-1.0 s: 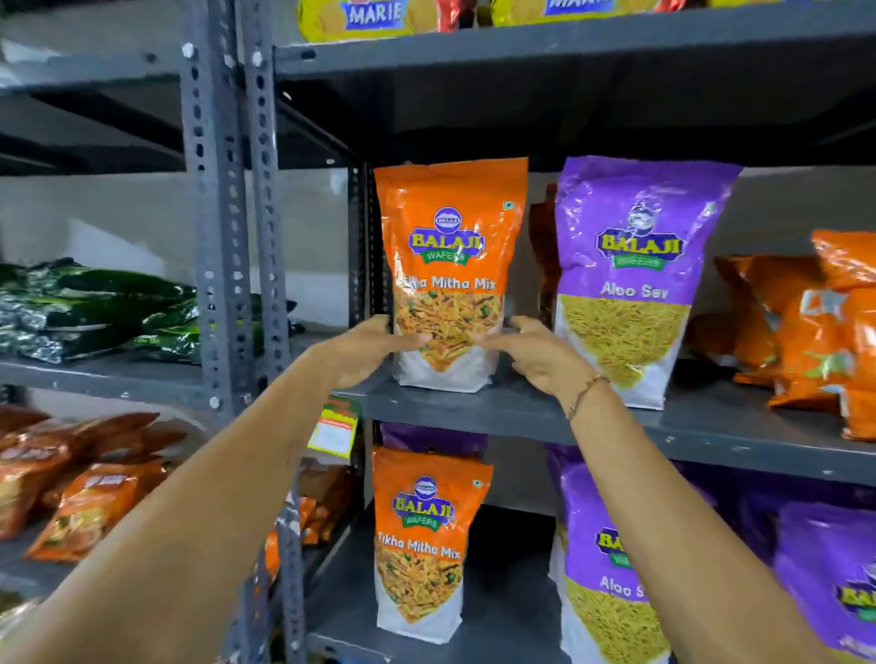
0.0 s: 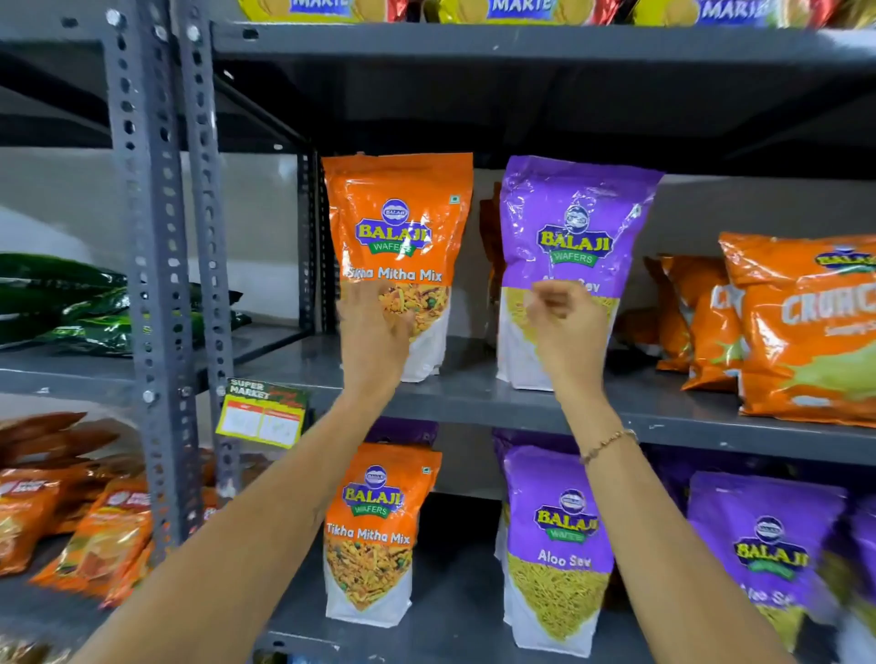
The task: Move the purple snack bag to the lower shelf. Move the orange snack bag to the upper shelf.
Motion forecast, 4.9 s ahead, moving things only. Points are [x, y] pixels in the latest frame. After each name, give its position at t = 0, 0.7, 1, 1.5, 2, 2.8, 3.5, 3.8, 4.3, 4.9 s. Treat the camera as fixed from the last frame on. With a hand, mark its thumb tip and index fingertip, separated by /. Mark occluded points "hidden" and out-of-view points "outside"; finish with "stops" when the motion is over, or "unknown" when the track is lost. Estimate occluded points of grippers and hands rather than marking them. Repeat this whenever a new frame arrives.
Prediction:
purple Aloo Sev snack bag: [569, 271] [571, 272] [582, 237] [504, 422] [446, 570] [473, 539] [467, 549] stops
orange Tikha Mitha Mix snack bag: [374, 531] [374, 531] [374, 531] [374, 531] [374, 531] [374, 531] [372, 515] [377, 515] [346, 552] [404, 391]
left hand: [408, 310]/[384, 284] [533, 353]/[503, 327] [533, 340]/[502, 303] [442, 560]/[413, 491] outside/[390, 621] [436, 592]/[433, 552] [362, 592]/[344, 544] [348, 581]/[335, 557] [300, 623]/[295, 599] [330, 492]/[329, 461]
right hand: [531, 297]/[536, 288] [568, 352]/[603, 327] [581, 339]/[609, 306] [498, 566]/[533, 507] outside/[485, 653] [447, 620]/[493, 605] [392, 644]/[429, 627] [373, 596]/[421, 553] [342, 631]/[385, 601] [377, 518]/[429, 476]

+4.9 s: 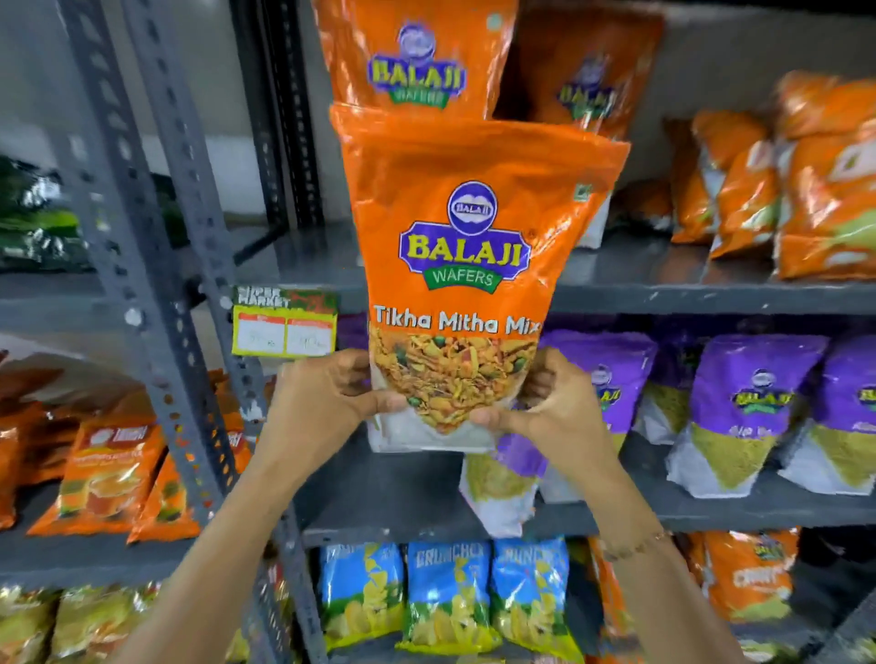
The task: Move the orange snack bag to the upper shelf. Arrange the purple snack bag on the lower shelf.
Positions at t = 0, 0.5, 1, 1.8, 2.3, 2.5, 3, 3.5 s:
purple Aloo Sev snack bag: [506, 465] [506, 465] [506, 465] [506, 465] [506, 465] [510, 428] [465, 424] [413, 416]
orange Tikha Mitha Mix snack bag: [461, 288] [593, 101] [589, 160] [591, 232] stops
left hand: [403, 403]/[397, 372] [554, 211]/[530, 196] [573, 232]/[559, 224] [571, 226]/[568, 231] [436, 427]/[435, 431] [451, 462]/[447, 438] [425, 488]/[421, 454] [394, 478]/[368, 460]
right hand: [472, 422]/[506, 374] [619, 225]/[646, 194] [615, 238]/[632, 223] [694, 250]/[684, 235] [558, 522]/[555, 510] [513, 522]/[527, 488] [459, 503]/[473, 468] [423, 484]/[427, 451]

